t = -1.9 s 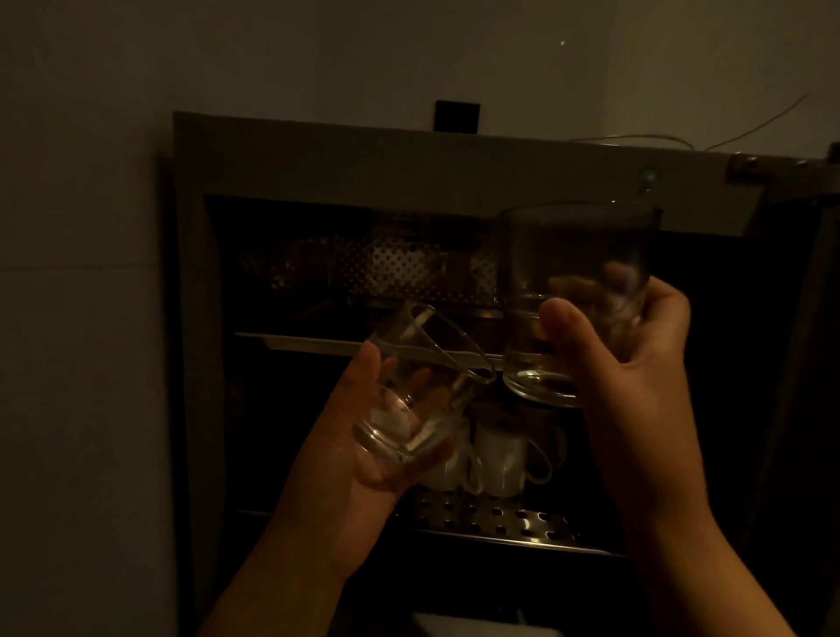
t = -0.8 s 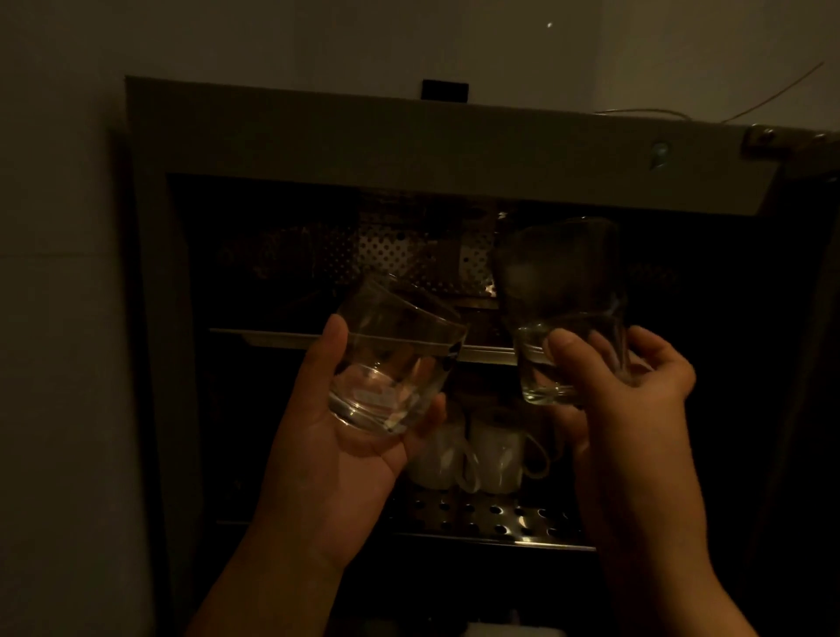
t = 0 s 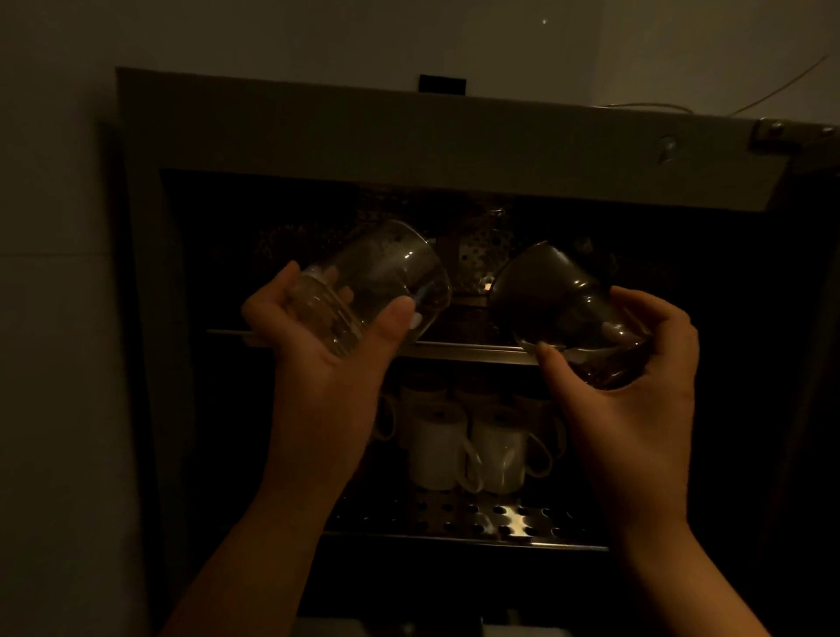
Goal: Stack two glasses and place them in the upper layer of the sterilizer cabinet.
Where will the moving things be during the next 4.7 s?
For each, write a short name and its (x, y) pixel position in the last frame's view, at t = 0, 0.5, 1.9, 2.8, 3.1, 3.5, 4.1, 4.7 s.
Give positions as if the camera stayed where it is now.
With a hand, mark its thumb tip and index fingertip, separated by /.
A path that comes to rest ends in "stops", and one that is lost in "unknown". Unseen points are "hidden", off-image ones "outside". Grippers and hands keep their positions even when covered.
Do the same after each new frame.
short clear glass: (373, 289) (375, 288) (418, 287) (420, 278) (416, 277) (410, 272) (405, 272) (415, 285)
tall smoky glass: (567, 313) (553, 310) (530, 296) (548, 279) (538, 277) (530, 272) (530, 279) (531, 293)
left hand: (408, 306)/(305, 254) (428, 326)/(340, 238) (468, 324)/(417, 237) (462, 305)/(412, 246) (459, 303)/(424, 252) (455, 287)/(420, 252) (454, 279)/(422, 253) (461, 366)/(422, 313)
right hand: (541, 348)/(610, 289) (528, 350)/(599, 285) (524, 348)/(541, 265) (514, 305)/(564, 236) (507, 293)/(548, 229) (499, 277)/(536, 224) (515, 292)/(544, 245) (517, 361)/(536, 327)

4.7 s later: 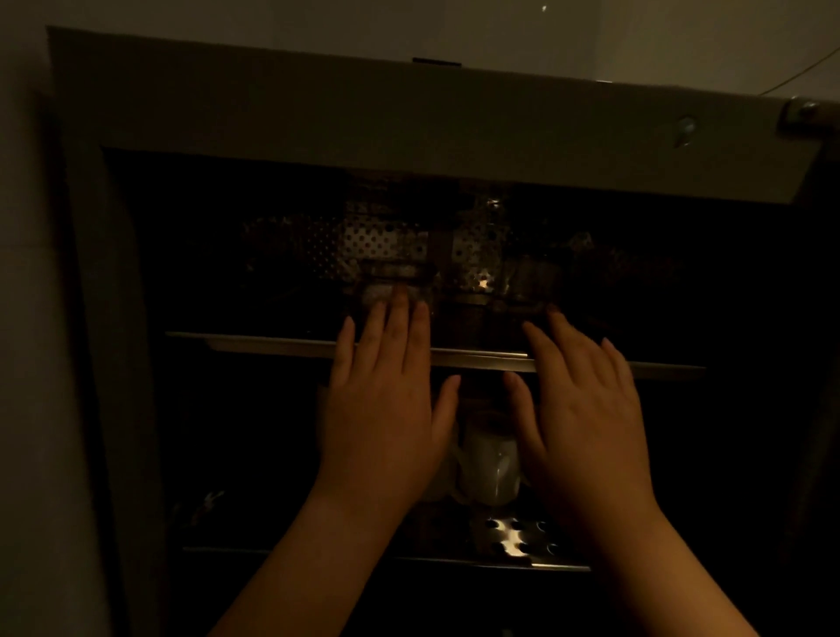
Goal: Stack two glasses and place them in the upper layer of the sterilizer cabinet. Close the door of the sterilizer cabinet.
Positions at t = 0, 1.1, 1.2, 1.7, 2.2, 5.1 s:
left hand: (450, 374)/(409, 314) outside outside unknown
right hand: (512, 369)/(533, 330) outside unknown

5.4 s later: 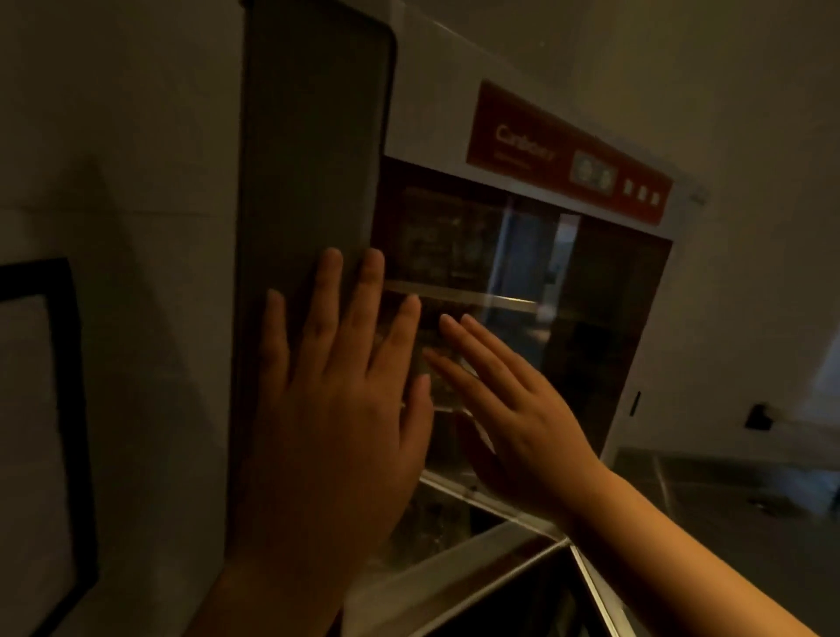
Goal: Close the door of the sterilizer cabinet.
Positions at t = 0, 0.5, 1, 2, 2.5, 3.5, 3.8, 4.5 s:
glass cabinet door with red control panel: (492, 328) (459, 331) (456, 324) (437, 367) stops
steel-framed glass cabinet door: (597, 604) (597, 604) (597, 604) outside outside outside outside (464, 597)
left hand: (423, 374)/(403, 301) (396, 397)/(394, 340) (407, 401)/(402, 349) outside outside (459, 626)/(489, 593) (434, 596)/(434, 559) (391, 557)/(371, 523)
right hand: (452, 408)/(431, 342) (451, 424)/(439, 371) (466, 442)/(456, 393) outside outside outside outside/(388, 634) (400, 594)/(382, 550)

